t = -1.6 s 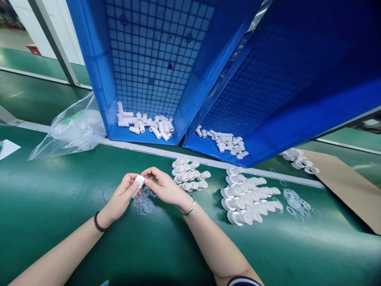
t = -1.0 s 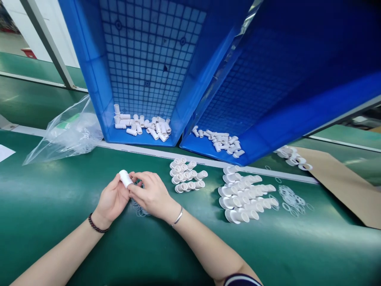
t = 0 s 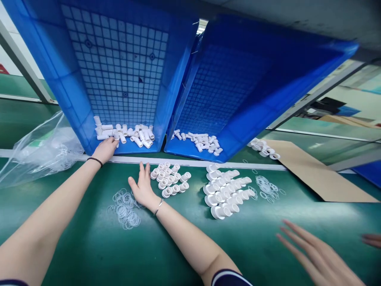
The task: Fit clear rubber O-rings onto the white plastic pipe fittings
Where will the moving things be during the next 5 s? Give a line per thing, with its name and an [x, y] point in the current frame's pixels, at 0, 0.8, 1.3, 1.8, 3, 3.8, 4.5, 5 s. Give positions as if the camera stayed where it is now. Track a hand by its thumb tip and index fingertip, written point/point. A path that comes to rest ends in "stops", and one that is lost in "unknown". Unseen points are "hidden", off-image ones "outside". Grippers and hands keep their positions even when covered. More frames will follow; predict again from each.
white plastic pipe fitting: [115, 137] [105, 184] [116, 195] [120, 202] [111, 194] [115, 195] [111, 191] [115, 198]
small white plastic insert: hidden hidden hidden hidden [176, 133] [120, 180] [114, 185] [120, 193]
clear rubber O-ring: hidden hidden [129, 188] [126, 199] hidden hidden hidden hidden
left hand: [116, 146]/[119, 143] [109, 183]/[108, 175] [124, 200]/[118, 187] [125, 207]/[124, 199] [113, 188]/[116, 187] [120, 196]/[122, 188] [114, 192]/[116, 182] [122, 199]/[121, 191]
right hand: [128, 179]/[140, 163] [140, 182]/[137, 183] [132, 185]/[131, 186] [127, 192]/[125, 194] [180, 135]/[175, 132] [116, 188]/[113, 178] [135, 188]/[136, 190] [125, 190]/[124, 191]

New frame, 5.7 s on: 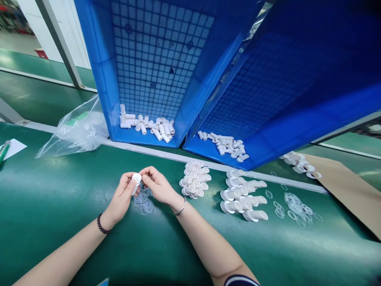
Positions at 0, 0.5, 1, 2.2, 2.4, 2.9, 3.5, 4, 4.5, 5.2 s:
white plastic pipe fitting: [135, 182] [134, 186] [132, 177] [182, 170] [182, 170] [182, 170] [182, 170] [182, 170] [182, 170] hidden
white plastic pipe fitting: hidden hidden hidden [134, 157] [143, 175] [143, 180] [139, 177] [137, 179] [135, 178] [136, 175]
small white plastic insert: [137, 177] [136, 177] [128, 174] hidden hidden hidden hidden hidden hidden hidden
small white plastic insert: hidden hidden hidden hidden hidden hidden hidden [205, 134] [214, 141] [137, 168]
left hand: [135, 180]/[138, 177] [134, 178]/[137, 171] [129, 174]/[133, 173] [138, 158]/[134, 154] [144, 173]/[144, 170] [146, 183]/[146, 180] [141, 174]/[142, 172] [137, 173]/[141, 174] [134, 170]/[140, 171] [138, 174]/[137, 164]
right hand: [141, 176]/[140, 177] [140, 178]/[139, 177] [136, 184]/[135, 181] [155, 171]/[154, 172] [152, 171]/[151, 173] [150, 174]/[148, 176] [145, 172]/[144, 173] [207, 140]/[206, 139] [215, 145]/[222, 138] [155, 179]/[155, 178]

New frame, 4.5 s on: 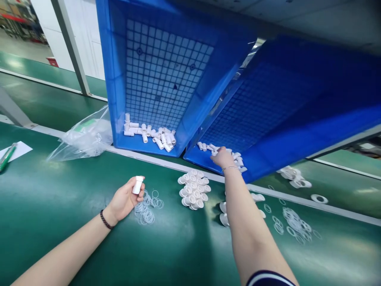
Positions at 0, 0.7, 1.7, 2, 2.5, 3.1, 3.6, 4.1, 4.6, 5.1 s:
white plastic pipe fitting: [138, 185] [140, 182] [144, 191] [141, 184] [137, 186] [173, 177] [180, 181] stops
white plastic pipe fitting: hidden hidden hidden hidden hidden hidden [131, 133] [141, 173] [141, 189] [150, 203]
small white plastic insert: [214, 153] [141, 176] [148, 190] [143, 181] [137, 178] hidden hidden hidden hidden hidden
left hand: [138, 177]/[143, 178] [141, 182]/[140, 171] [147, 195]/[148, 187] [142, 184]/[144, 181] [135, 175]/[137, 173] [143, 168]/[141, 161] [135, 134]/[137, 138] [144, 176]/[146, 170] [145, 194]/[143, 182] [152, 206]/[152, 202]
right hand: [215, 157]/[221, 150] [157, 187]/[156, 187] [151, 184]/[150, 184] [148, 182]/[145, 182] [144, 186]/[145, 187] [175, 177]/[174, 178] [165, 191]/[162, 188] [158, 193]/[157, 194] [152, 190]/[153, 191] [154, 181]/[153, 184]

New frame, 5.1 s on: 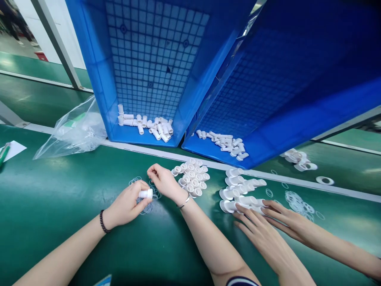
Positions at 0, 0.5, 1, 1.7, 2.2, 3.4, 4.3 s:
white plastic pipe fitting: [145, 194] [139, 188] [135, 182] [134, 181] [130, 178] [134, 175] [137, 179]
small white plastic insert: hidden hidden hidden [202, 133] hidden [136, 171] [139, 177]
clear rubber O-ring: [151, 180] [145, 186] hidden hidden hidden hidden hidden
left hand: [147, 197]/[148, 193] [143, 190]/[143, 188] [133, 175]/[138, 176] [133, 173]/[140, 175] [127, 167]/[138, 171] [135, 175]/[136, 168] [137, 179]/[139, 174]
right hand: [150, 173]/[148, 175] [145, 178]/[144, 179] [140, 177]/[139, 174] [205, 135]/[202, 133] [195, 135]/[196, 129] [155, 179]/[154, 179] [143, 175]/[142, 177]

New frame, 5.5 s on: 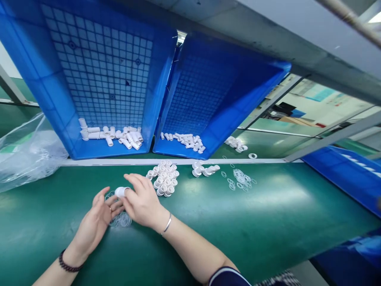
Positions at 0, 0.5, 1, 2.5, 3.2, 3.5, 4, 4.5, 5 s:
white plastic pipe fitting: [121, 192] [152, 174] hidden hidden hidden hidden hidden hidden hidden
white plastic pipe fitting: hidden hidden [106, 137] [115, 178] [123, 192] [126, 197] [123, 190] [117, 185] [118, 184]
cluster of white pipe fittings: [165, 178] [165, 178] [164, 178] [195, 184] stops
left hand: [105, 191]/[112, 186] [109, 165]/[111, 159] [114, 146]/[111, 145] [120, 179]/[119, 175] [128, 194]/[125, 191] [130, 201]/[130, 197] [124, 183]/[126, 187] [115, 178]/[120, 177] [118, 178]/[121, 177]
right hand: [124, 197]/[123, 196] [139, 196]/[135, 188] [131, 172]/[142, 159] [127, 203]/[127, 198] [132, 188]/[132, 191] [133, 190]/[132, 193] [128, 186]/[127, 185] [160, 133]/[160, 133] [157, 130]/[160, 130]

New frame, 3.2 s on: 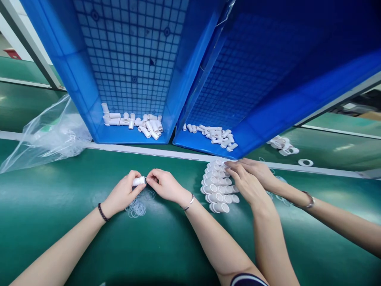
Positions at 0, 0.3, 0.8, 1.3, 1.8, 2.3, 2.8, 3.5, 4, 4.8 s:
white plastic pipe fitting: [139, 182] [142, 188] [139, 180] [133, 175] [134, 173] [134, 171] [133, 171] [130, 172] [139, 183] [136, 180]
small white plastic insert: hidden hidden hidden [185, 121] [182, 119] [177, 133] [135, 166] [134, 167] [143, 182] [138, 172]
left hand: [144, 185]/[141, 181] [145, 193]/[145, 189] [140, 174]/[142, 177] [132, 168]/[137, 167] [135, 168]/[138, 167] [137, 171]/[137, 165] [134, 172]/[134, 161] [136, 174]/[134, 165] [143, 185]/[144, 185] [137, 172]/[139, 173]
right hand: [148, 179]/[148, 182] [149, 181]/[148, 185] [144, 177]/[143, 176] [183, 124]/[183, 123] [179, 120]/[182, 120] [176, 134]/[183, 127] [141, 174]/[140, 165] [144, 182]/[143, 185] [145, 175]/[144, 177] [142, 173]/[141, 171]

